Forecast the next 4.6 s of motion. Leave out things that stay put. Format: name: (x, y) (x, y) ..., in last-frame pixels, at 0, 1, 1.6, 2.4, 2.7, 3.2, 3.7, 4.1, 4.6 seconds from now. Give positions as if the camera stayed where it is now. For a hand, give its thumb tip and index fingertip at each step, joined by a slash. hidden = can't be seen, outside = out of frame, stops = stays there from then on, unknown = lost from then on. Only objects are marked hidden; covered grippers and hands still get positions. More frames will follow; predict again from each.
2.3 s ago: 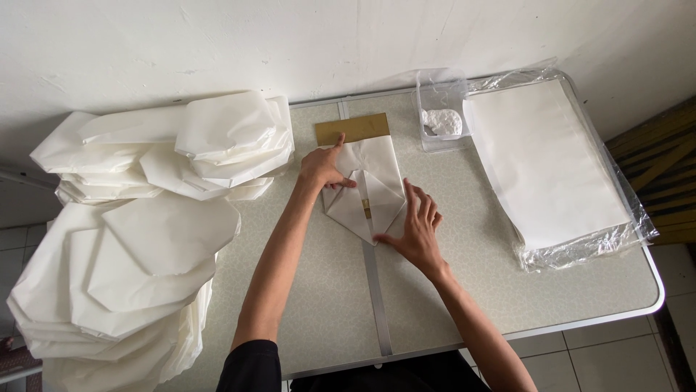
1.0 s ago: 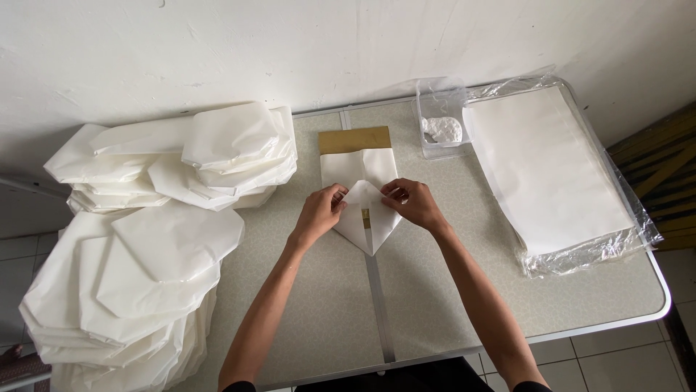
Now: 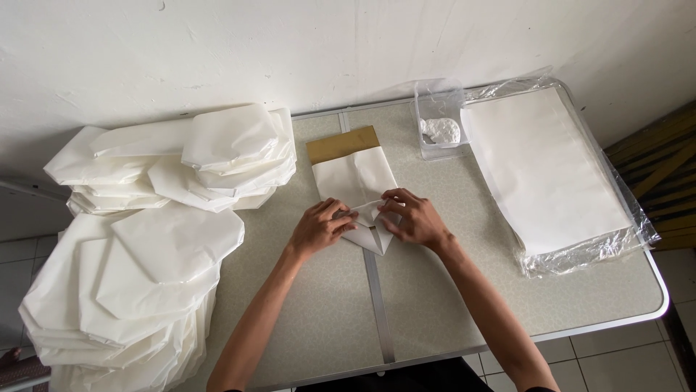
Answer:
left hand: (358, 225)/(349, 223) (380, 256)/(377, 250) (375, 254)/(372, 252) (376, 240)/(369, 226) (363, 250)/(359, 238) (360, 231)/(359, 230) (364, 232)/(362, 215) (363, 224)/(360, 224) (365, 220)/(361, 220)
right hand: (381, 220)/(382, 214) (373, 215)/(371, 211) (372, 216)/(371, 211) (373, 216)/(372, 213) (376, 219)/(371, 214) (372, 239)/(377, 227) (377, 228)/(375, 224) (379, 222)/(376, 214) (374, 222)/(377, 216)

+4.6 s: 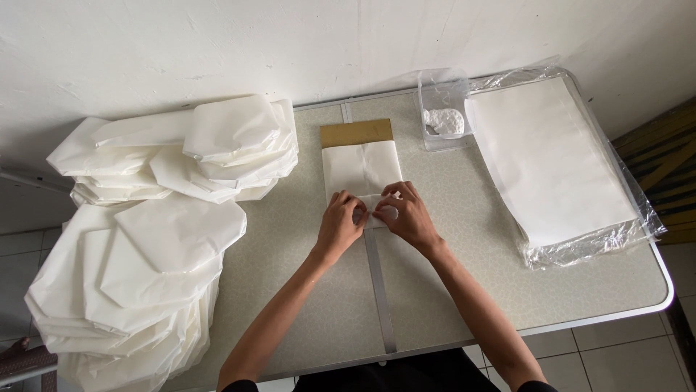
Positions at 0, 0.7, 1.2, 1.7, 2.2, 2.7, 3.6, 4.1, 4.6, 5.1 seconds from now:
yellow-brown cardboard template: (356, 133) (356, 134) (357, 132) (360, 131) (360, 113) (359, 86) (368, 117) (317, 158) (334, 169) (275, 162)
folded white paper bag: (362, 180) (363, 177) (363, 179) (366, 184) (363, 179) (362, 155) (379, 171) (376, 170) (389, 175) (401, 160)
left hand: (367, 213)/(363, 212) (366, 215)/(361, 209) (362, 221)/(358, 225) (356, 217)/(321, 196) (345, 202)/(330, 192) (321, 186)/(328, 179) (368, 198)/(361, 184) (312, 176)/(309, 172) (320, 193)/(323, 198) (198, 181)/(199, 173)
right hand: (376, 215)/(379, 209) (376, 214)/(375, 195) (377, 228)/(376, 214) (380, 229)/(400, 180) (386, 222)/(409, 173) (396, 185)/(397, 162) (395, 192)/(425, 149) (431, 173)/(428, 154) (427, 177)/(419, 166) (447, 167)/(438, 162)

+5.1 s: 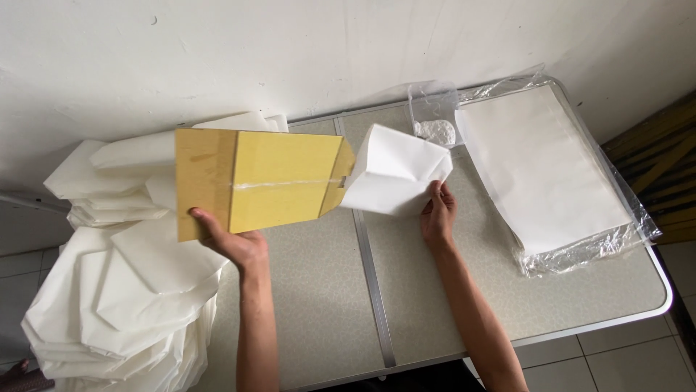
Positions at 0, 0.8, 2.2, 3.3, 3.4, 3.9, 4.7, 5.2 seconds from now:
yellow-brown cardboard template: (266, 181) (368, 221) (383, 214) (380, 216) (376, 212) (359, 191) (370, 206) (356, 209)
folded white paper bag: (394, 172) (426, 153) (219, 144) stops
white paper sheet: (541, 168) (541, 168) (541, 168) (549, 177) (552, 179) (449, 171) (368, 273) (368, 273)
left hand: (190, 203)/(191, 194) (355, 210)/(320, 182) (347, 211)/(342, 191) (343, 205)/(333, 184) (339, 204)/(328, 184) (311, 194)/(299, 168) (332, 200)/(319, 185) (338, 201)/(296, 172)
right hand: (438, 179)/(430, 173) (458, 186)/(452, 179) (259, 179)/(243, 161) (497, 165)/(501, 152) (508, 164)/(513, 150) (407, 212)/(401, 214) (399, 205)/(403, 182) (386, 197)/(390, 179)

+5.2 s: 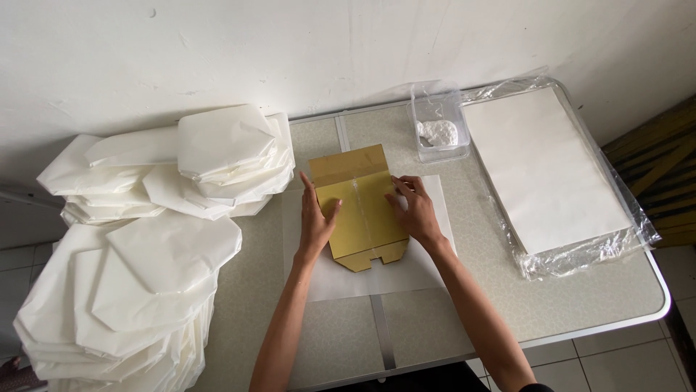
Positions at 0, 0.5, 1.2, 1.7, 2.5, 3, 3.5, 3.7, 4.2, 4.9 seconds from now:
white paper sheet: (368, 277) (368, 277) (368, 277) (368, 277) (371, 272) (364, 273) (384, 237) (380, 241) (378, 248) (380, 247)
left hand: (341, 201)/(299, 170) (336, 201)/(309, 173) (341, 204)/(322, 191) stops
right hand: (388, 197)/(393, 179) (385, 200)/(403, 179) (385, 209)/(399, 178) (384, 211)/(401, 174) (423, 197)/(440, 172) (398, 200)/(408, 158) (377, 206)/(378, 182) (365, 208)/(369, 178) (364, 201)/(362, 178) (362, 201)/(358, 180)

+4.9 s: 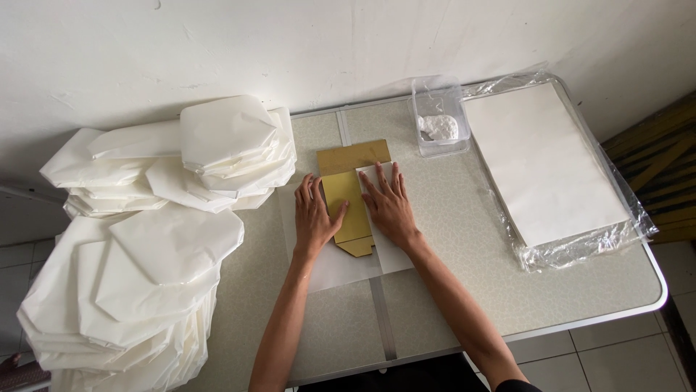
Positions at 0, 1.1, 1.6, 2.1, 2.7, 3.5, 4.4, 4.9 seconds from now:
white paper sheet: (381, 240) (382, 239) (383, 240) (384, 240) (384, 240) (384, 217) (389, 222) (389, 222)
left hand: (348, 204)/(321, 180) (348, 250)/(323, 183) (355, 242)/(326, 179) (353, 240)/(325, 179) (379, 185)/(379, 160) (386, 181)/(399, 171) (377, 176)/(392, 156) (385, 182)/(395, 171)
right hand: (363, 195)/(359, 174) (368, 200)/(367, 178) (367, 201)/(368, 177) (367, 202)/(368, 178) (368, 203)/(367, 181) (383, 258)/(381, 221) (385, 180)/(403, 131) (402, 236)/(407, 167)

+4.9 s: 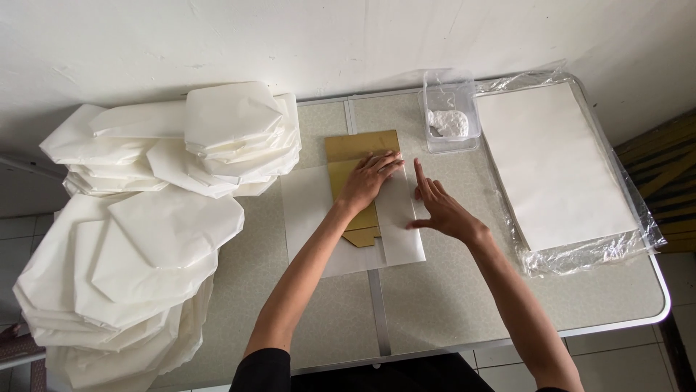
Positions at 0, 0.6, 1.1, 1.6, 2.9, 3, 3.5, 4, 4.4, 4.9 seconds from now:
left hand: (391, 176)/(401, 166) (404, 219)/(406, 161) (327, 210)/(305, 196) (356, 215)/(343, 189) (376, 215)/(372, 189) stops
right hand: (405, 232)/(415, 162) (402, 229)/(412, 176) (396, 206)/(387, 185) (379, 203)/(370, 181) (424, 141)/(447, 114) (423, 142)/(445, 113) (426, 136)/(435, 112) (380, 176)/(370, 161) stops

